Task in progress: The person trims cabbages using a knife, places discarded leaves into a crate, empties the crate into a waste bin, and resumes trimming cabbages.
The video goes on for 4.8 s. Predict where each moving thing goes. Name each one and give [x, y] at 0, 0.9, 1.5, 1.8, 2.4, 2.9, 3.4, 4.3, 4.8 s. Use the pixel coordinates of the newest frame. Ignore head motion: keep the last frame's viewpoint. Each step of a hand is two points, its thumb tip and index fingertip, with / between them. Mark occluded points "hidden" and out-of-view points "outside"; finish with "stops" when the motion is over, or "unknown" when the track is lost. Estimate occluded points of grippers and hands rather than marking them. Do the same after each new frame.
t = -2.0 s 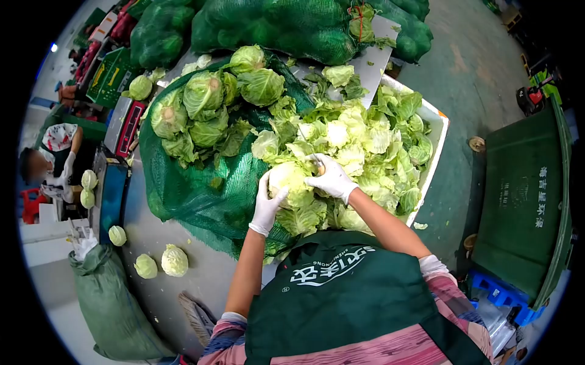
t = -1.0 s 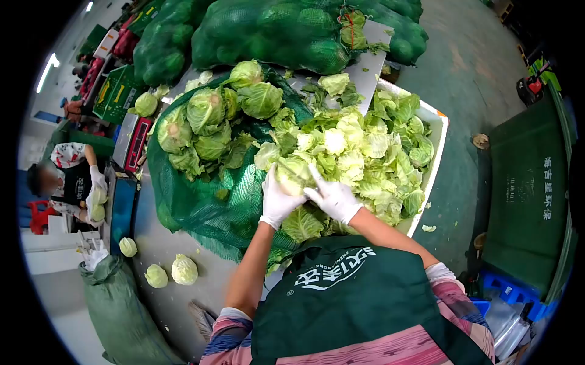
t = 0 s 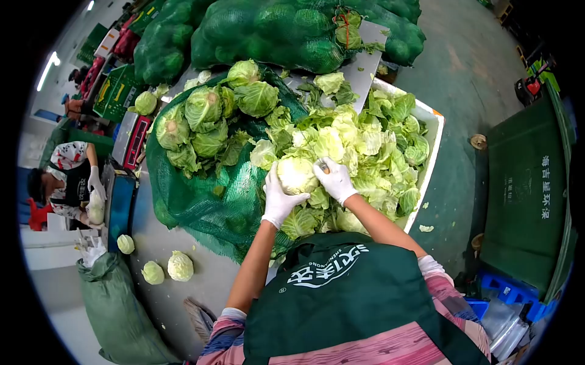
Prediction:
trimming knife: [321, 162] [304, 175] [338, 149] [299, 194] [307, 164] [314, 150] [280, 160] [277, 187] [304, 144]
pale green cabbage: [297, 175] [302, 175] [292, 188] [298, 186] [300, 192] [302, 193] [266, 180] [276, 179] [284, 183]
left hand: [308, 197]/[272, 162] [315, 195]/[285, 160] [301, 198]/[276, 181] [315, 193]/[287, 175] [312, 210]/[282, 182] [309, 209]/[282, 183] [267, 192]/[251, 179] [250, 178]/[279, 164] [261, 190]/[279, 176]
right hand: [314, 169]/[317, 163] [311, 187]/[321, 164] [339, 156]/[345, 146] [308, 204]/[312, 170] [305, 182]/[310, 166] [323, 167]/[328, 163] [280, 190]/[287, 153] [292, 200]/[289, 163] [307, 154]/[304, 136]

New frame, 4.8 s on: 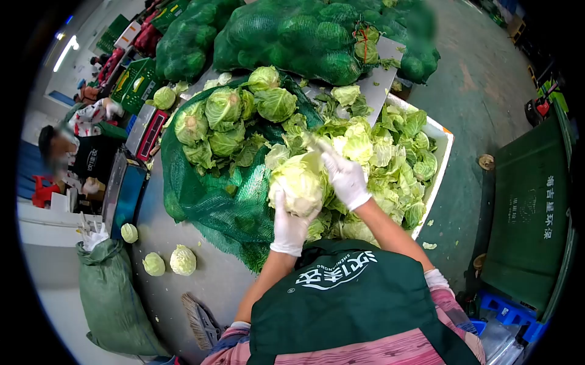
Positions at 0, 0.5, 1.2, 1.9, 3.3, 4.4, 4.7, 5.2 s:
trimming knife: [320, 149] [306, 163] [314, 165] [305, 174] [323, 190] [319, 190] stops
pale green cabbage: [299, 184] [292, 185] [278, 204] [279, 226] [143, 184] stops
left hand: [276, 189]/[293, 178] [277, 188]/[289, 175] [239, 193]/[275, 177] [243, 219]/[266, 207] [184, 178]/[179, 179] [189, 178]/[177, 176] [200, 184]/[181, 174] [205, 194]/[193, 169]
right hand: [323, 158]/[321, 142] [309, 190]/[316, 154] [316, 181]/[309, 179] [306, 195]/[304, 180] [325, 202]/[331, 205] [320, 203]/[327, 199] stops

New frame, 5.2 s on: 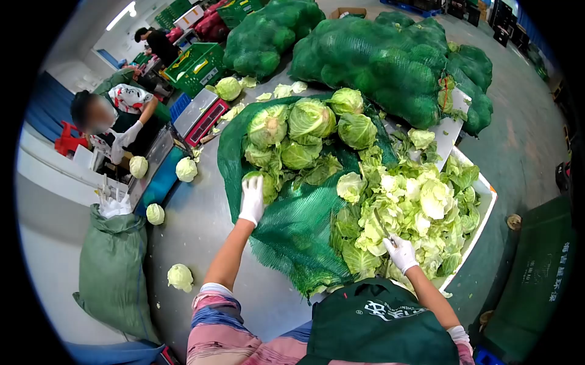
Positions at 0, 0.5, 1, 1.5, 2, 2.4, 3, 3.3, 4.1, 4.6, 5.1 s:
trimming knife: [384, 228] [383, 228] [432, 209] [427, 209] [421, 209] [424, 223] [419, 209] [419, 208] [401, 203] [435, 211] [400, 210]
leafy green cabbage: [261, 187] [258, 179] [363, 210] [404, 213] [408, 222] [409, 202] [410, 201] [401, 209] [380, 220] [381, 224] [394, 214]
left hand: [264, 202]/[259, 173] [270, 192]/[240, 170] [367, 234]/[338, 187] [405, 216]/[385, 202] [399, 240]/[420, 205] [413, 220]/[408, 181] [414, 220]/[408, 181] [403, 227]/[388, 189] [376, 227]/[361, 208] [388, 231]/[362, 211] [403, 225]/[383, 194]
right hand: [384, 242]/[388, 238] [383, 239]/[389, 235] [429, 217]/[433, 210] [483, 191]/[489, 185] [417, 215]/[418, 201] [422, 224]/[424, 222] [420, 220]/[420, 217] [416, 217]/[416, 219] [399, 208]/[401, 207] [433, 211]/[436, 211] [404, 220]/[412, 202]

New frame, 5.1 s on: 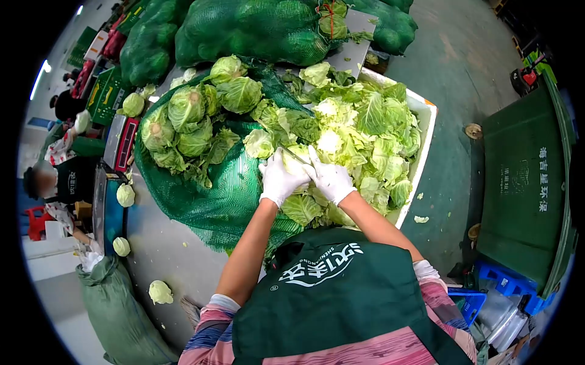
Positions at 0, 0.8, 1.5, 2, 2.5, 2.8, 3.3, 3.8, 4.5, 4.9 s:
trimming knife: [298, 160] [299, 161] [307, 162] [299, 160] [320, 153] [312, 154] [304, 151] [296, 149] [305, 157] [299, 162]
leafy green cabbage: [293, 166] [278, 175] [285, 172] [286, 169] [285, 177] [291, 169] [300, 167] [281, 176] [291, 175] [298, 173]
left hand: [308, 175]/[278, 149] [285, 185]/[267, 165] [298, 181]/[265, 160] [299, 181]/[272, 154] [288, 190]/[265, 167] [299, 176]/[269, 158] [314, 178]/[280, 154] [287, 184]/[269, 167] [295, 198]/[281, 158] [310, 182]/[292, 157]
right hand: [305, 169]/[312, 146] [285, 173]/[296, 157] [302, 167]/[312, 144] [292, 170]/[304, 151] [314, 161]/[322, 159] [309, 161]/[314, 142] [311, 142]/[314, 129] [285, 167]/[312, 138] [311, 175]/[319, 155] [306, 176]/[320, 153]

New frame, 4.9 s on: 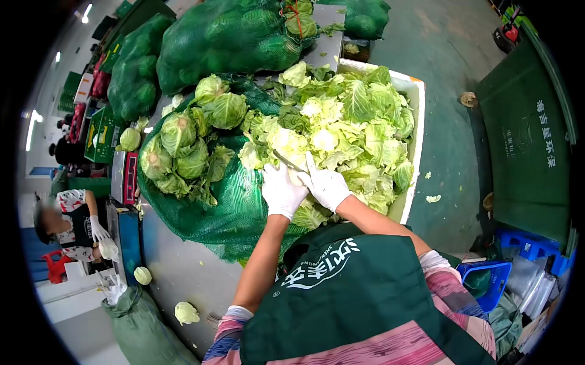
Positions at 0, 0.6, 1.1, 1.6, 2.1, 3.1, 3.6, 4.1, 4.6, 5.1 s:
trimming knife: [292, 164] [292, 155] [310, 152] [291, 185] [315, 154] [322, 160] [325, 163] [322, 162] [297, 163] [282, 184]
leafy green cabbage: [292, 175] [287, 184] [287, 192] [290, 197] [292, 193] [291, 195] [292, 197] [293, 181] [290, 180] [280, 190]
left hand: [306, 182]/[284, 161] [300, 200]/[270, 173] [297, 214]/[267, 185] [305, 210]/[275, 190] [300, 210]/[270, 191] [304, 208]/[273, 193] [305, 212]/[272, 196] [301, 196]/[270, 174] [306, 191]/[274, 174] [295, 200]/[269, 186]
right hand: [300, 177]/[310, 152] [286, 182]/[310, 142] [306, 164]/[324, 140] [301, 198]/[303, 175] [319, 170]/[320, 155] [313, 175]/[313, 160] [327, 167]/[327, 157] [320, 158]/[336, 145] [299, 163]/[295, 150] [293, 199]/[295, 165]

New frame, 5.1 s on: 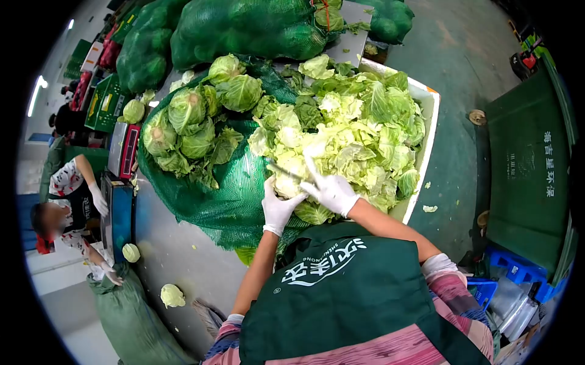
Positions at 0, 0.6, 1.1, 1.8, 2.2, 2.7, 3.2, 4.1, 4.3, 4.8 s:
trimming knife: [292, 175] [297, 162] [300, 153] [293, 152] [310, 139] [341, 148] [332, 148] [333, 138] [343, 131] [335, 141]
leafy green cabbage: [290, 181] [297, 176] [293, 183] [292, 184] [297, 183] [312, 176] [332, 155] [309, 159] [305, 163] [302, 158]
left hand: [303, 193]/[277, 175] [310, 190]/[282, 177] [306, 199]/[279, 186] [306, 201]/[281, 183] [304, 207]/[276, 183] [325, 193]/[303, 161] [347, 171]/[316, 142] [322, 169]/[300, 145] [315, 173]/[293, 151] [305, 182]/[286, 136]
right hand: [302, 192]/[308, 157] [319, 149]/[318, 147] [302, 173]/[315, 161] [288, 176]/[310, 153] [311, 159]/[319, 152] [339, 161]/[352, 151] [343, 160]/[351, 135] [326, 162]/[340, 142] [336, 148]/[343, 153] [320, 166]/[324, 130]

